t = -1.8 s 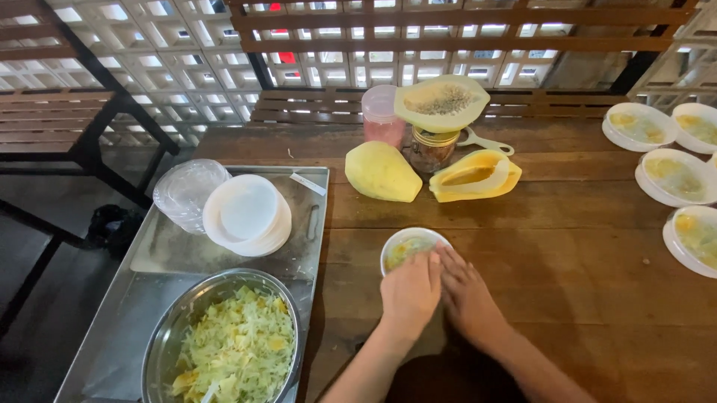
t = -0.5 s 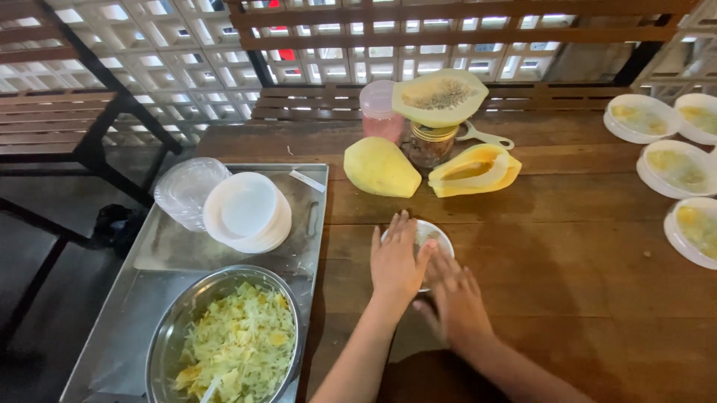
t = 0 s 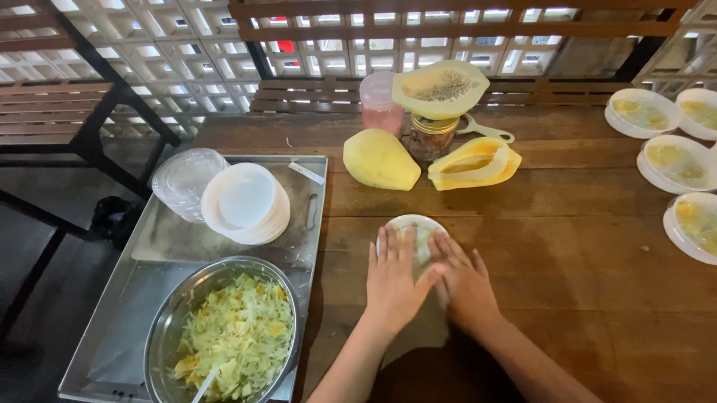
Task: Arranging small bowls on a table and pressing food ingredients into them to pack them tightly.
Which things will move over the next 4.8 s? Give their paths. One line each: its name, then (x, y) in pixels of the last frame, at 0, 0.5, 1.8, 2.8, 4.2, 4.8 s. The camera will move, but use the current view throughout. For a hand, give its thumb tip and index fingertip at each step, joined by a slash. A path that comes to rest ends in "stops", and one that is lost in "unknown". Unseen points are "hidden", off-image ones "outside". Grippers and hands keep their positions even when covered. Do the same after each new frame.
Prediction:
left hand: (441, 265)/(410, 224) (472, 300)/(445, 280) (449, 235)/(418, 209) (457, 244)/(428, 244) (438, 234)/(426, 221) (457, 264)/(432, 257)
right hand: (434, 274)/(429, 240) (419, 251)/(404, 233) (424, 305)/(430, 269) (412, 261)/(413, 252) (425, 286)/(434, 252) (404, 253)/(392, 228)

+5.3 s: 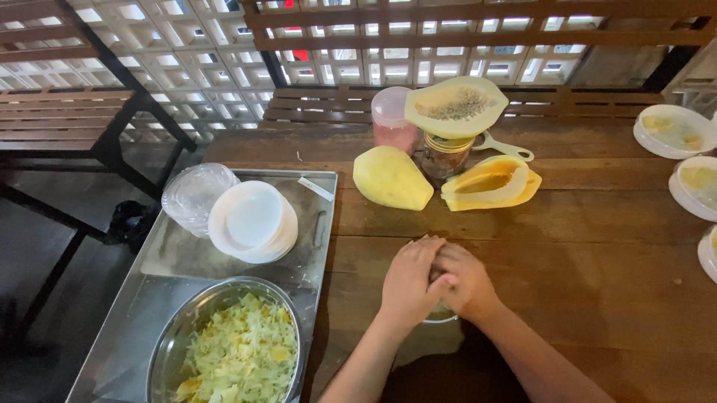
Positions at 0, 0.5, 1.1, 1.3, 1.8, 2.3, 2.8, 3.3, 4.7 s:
left hand: (460, 280)/(445, 243) (456, 263)/(439, 244) (448, 283)/(428, 242) (458, 314)/(425, 257) (472, 315)/(449, 286) (460, 274)/(454, 244) (455, 256)/(447, 243) (435, 250)/(430, 232) (434, 261)/(436, 226)
right hand: (428, 276)/(426, 271) (434, 323)/(445, 285) (438, 314)/(438, 280) (449, 294)/(445, 261) (420, 287)/(407, 251) (433, 280)/(431, 276) (454, 296)/(442, 275) (427, 351)/(421, 335) (411, 301)/(410, 282)

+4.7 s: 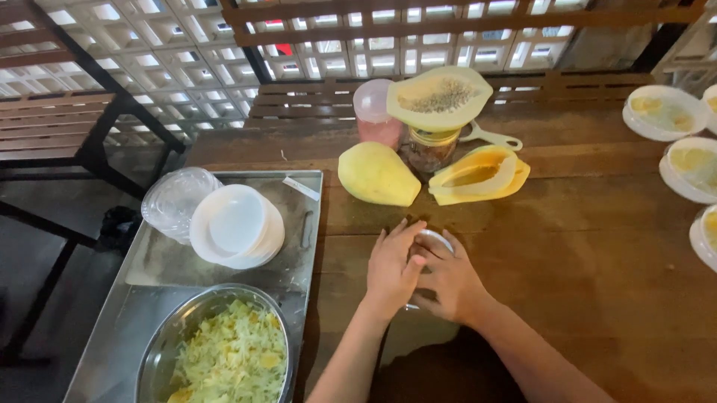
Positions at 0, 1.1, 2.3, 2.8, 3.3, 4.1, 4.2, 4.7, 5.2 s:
small white bowl of shredded papaya with clear lid: (419, 270) (416, 273) (418, 266) (415, 266) (402, 266) (410, 277) (410, 275) (414, 279) (417, 269)
left hand: (423, 260)/(426, 222) (424, 263)/(417, 228) (444, 264)/(416, 227) (444, 258)/(414, 225) (432, 278)/(395, 235) (451, 264)/(418, 257) (454, 273)/(416, 253) (457, 271)/(420, 224) (431, 239)/(414, 219)
right hand: (404, 299)/(402, 280) (419, 297)/(425, 252) (423, 258)/(417, 240) (422, 316)/(435, 271) (428, 294)/(428, 259) (401, 265)/(389, 257) (402, 269)/(394, 257) (431, 267)/(423, 245) (407, 321)/(411, 279)

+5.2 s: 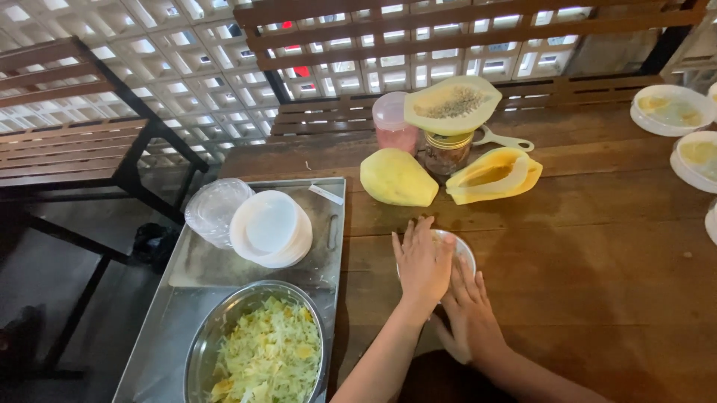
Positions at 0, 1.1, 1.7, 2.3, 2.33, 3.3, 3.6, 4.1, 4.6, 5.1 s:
small white bowl of shredded papaya with clear lid: (437, 264) (444, 278) (448, 282) (442, 280) (441, 280) (454, 275) (456, 280) (447, 273) (445, 271) (466, 267)
left hand: (449, 233)/(432, 217) (484, 317)/(446, 262) (483, 286)/(450, 267) (486, 274)/(459, 226) (483, 269)/(455, 226) (485, 296)/(441, 244) (488, 296)/(479, 244) (484, 283)/(451, 233) (482, 281)/(443, 235) (523, 324)/(463, 271)
right hand: (430, 315)/(431, 275) (455, 269)/(458, 236) (433, 279)/(409, 263) (461, 270)/(453, 241) (462, 276)/(456, 244) (441, 245)/(429, 240) (445, 248)/(433, 239) (464, 276)/(466, 241) (459, 294)/(466, 243) (472, 237)/(460, 229)

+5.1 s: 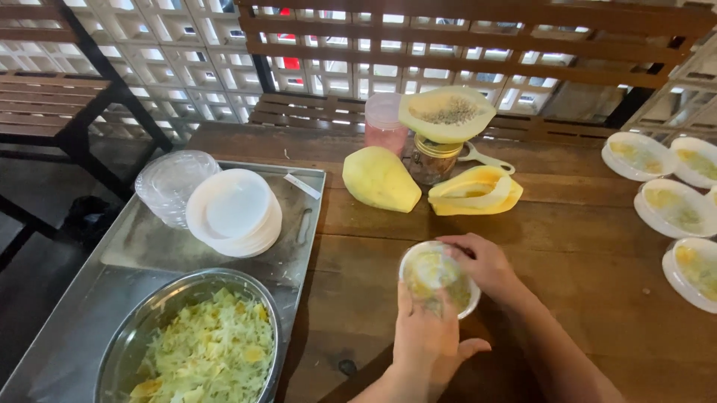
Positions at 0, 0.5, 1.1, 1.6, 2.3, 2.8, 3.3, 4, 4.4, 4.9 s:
small white bowl of shredded papaya with clear lid: (439, 281) (427, 285) (425, 286) (418, 276) (410, 287) (417, 294) (416, 288) (421, 279) (422, 277) (426, 275)
left hand: (491, 346)/(437, 285) (476, 324)/(438, 251) (476, 335)/(441, 248) (450, 288)/(422, 238) (504, 377)/(438, 287) (443, 292)/(436, 252) (440, 275)/(410, 245) (473, 329)/(421, 261) (432, 321)/(411, 256) (425, 314)/(402, 260)
right hand: (448, 251)/(437, 243) (428, 250)/(418, 244) (436, 300)/(447, 259) (403, 363)/(420, 312) (414, 322)/(416, 265) (418, 347)/(417, 269) (408, 363)/(418, 318) (433, 322)/(437, 266) (425, 324)/(435, 261) (416, 332)/(435, 276)

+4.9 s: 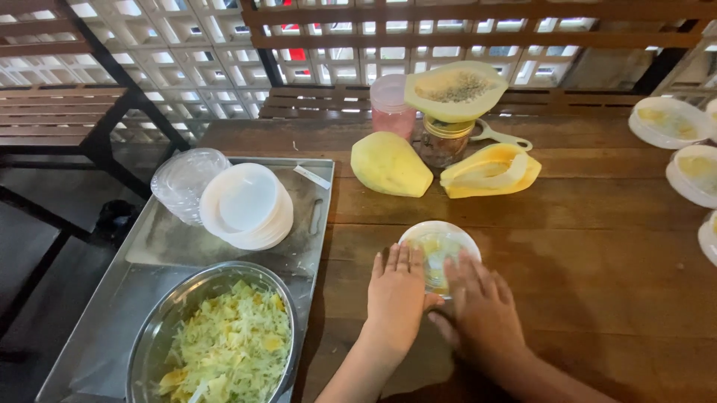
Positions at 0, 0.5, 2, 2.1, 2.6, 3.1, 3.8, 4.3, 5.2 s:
small white bowl of shredded papaya with clear lid: (440, 260) (417, 256) (428, 273) (427, 272) (435, 274) (440, 280) (442, 279) (424, 258) (438, 284)
left hand: (441, 299)/(416, 245) (419, 291)/(410, 262) (451, 261)/(436, 242) (451, 258)/(435, 240) (448, 267)/(438, 231) (456, 291)/(428, 226) (465, 278)/(431, 230) (467, 275)/(431, 225) (481, 302)/(447, 223)
right hand: (433, 317)/(449, 260) (430, 323)/(426, 272) (427, 328)/(440, 287) (423, 343)/(437, 314) (414, 327)/(412, 297) (422, 285)/(407, 243) (481, 278)/(470, 261) (451, 273)/(449, 237) (420, 259)/(407, 252)

